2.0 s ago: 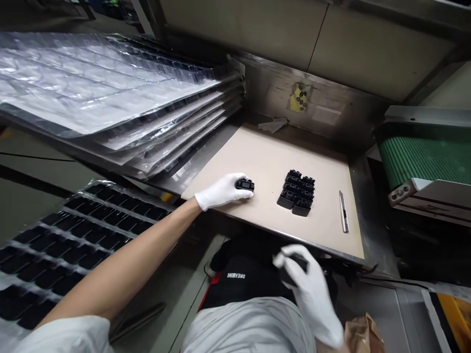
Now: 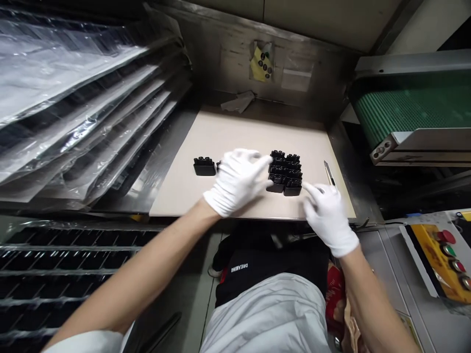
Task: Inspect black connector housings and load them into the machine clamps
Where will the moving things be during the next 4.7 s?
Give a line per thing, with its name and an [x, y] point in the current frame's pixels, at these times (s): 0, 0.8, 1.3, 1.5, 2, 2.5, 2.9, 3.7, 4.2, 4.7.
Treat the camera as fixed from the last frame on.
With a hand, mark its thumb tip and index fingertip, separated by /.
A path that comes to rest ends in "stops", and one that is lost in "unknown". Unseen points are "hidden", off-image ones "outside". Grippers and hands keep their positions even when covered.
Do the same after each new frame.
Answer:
black connector housing: [275, 185] [257, 225] outside outside outside outside outside outside outside outside
black connector housing: [292, 187] [364, 239] outside hidden outside outside outside outside outside outside
left hand: [268, 178]/[265, 157] [260, 219]/[269, 215] outside outside outside outside outside outside outside outside
right hand: [307, 199]/[302, 187] [365, 237]/[351, 223] outside unknown

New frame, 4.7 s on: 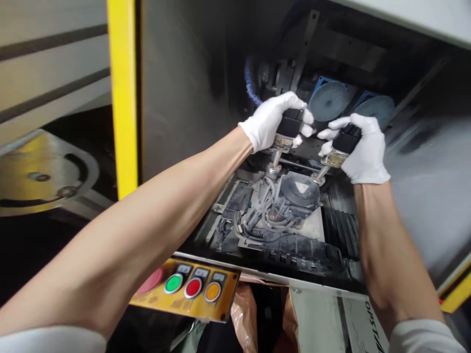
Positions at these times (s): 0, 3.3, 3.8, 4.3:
right hand: [349, 112]/[334, 126] outside unknown

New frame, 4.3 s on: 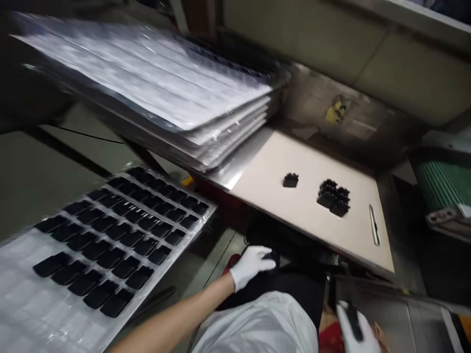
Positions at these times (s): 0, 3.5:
left hand: [276, 267]/[274, 259] [250, 91]/[254, 86]

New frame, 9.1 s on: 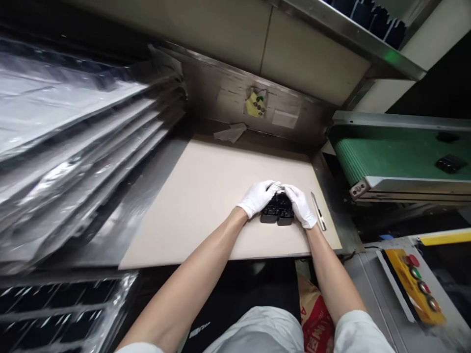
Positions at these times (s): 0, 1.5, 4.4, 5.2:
black connector housing: hidden [467, 159] [318, 302] [263, 328]
black connector housing: hidden hidden [394, 313] [295, 321]
left hand: [278, 184]/[279, 191] [280, 175]/[270, 179] [340, 325]/[311, 283] [280, 340]/[268, 301]
right hand: [281, 187]/[276, 189] [462, 156]/outside [381, 311]/[396, 292] [291, 330]/[292, 295]

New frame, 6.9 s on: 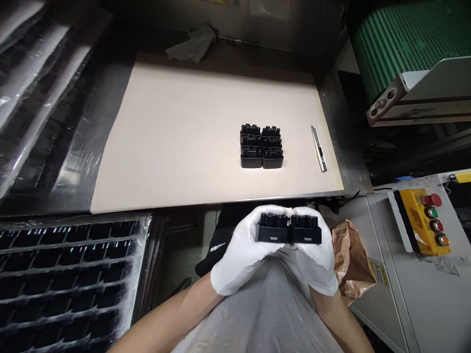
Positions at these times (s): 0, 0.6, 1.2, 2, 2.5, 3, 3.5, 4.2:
black connector housing: [274, 229] [265, 232] [260, 238] [259, 238] [257, 238] [251, 245] [248, 249] [249, 251]
black connector housing: [305, 230] [299, 230] [280, 237] [276, 237] [275, 238] [271, 251] stops
left hand: [293, 240]/[284, 214] [282, 242]/[276, 215] [264, 243]/[269, 210] [268, 242]/[268, 205] [268, 244]/[268, 205] [267, 259]/[264, 215] [268, 256]/[262, 225] [263, 259]/[254, 218]
right hand: [289, 232]/[296, 214] [288, 235]/[289, 214] [277, 237]/[273, 213] [274, 240]/[280, 204] [272, 240]/[281, 206] [265, 253]/[275, 217] [267, 250]/[275, 217] [269, 256]/[278, 221]

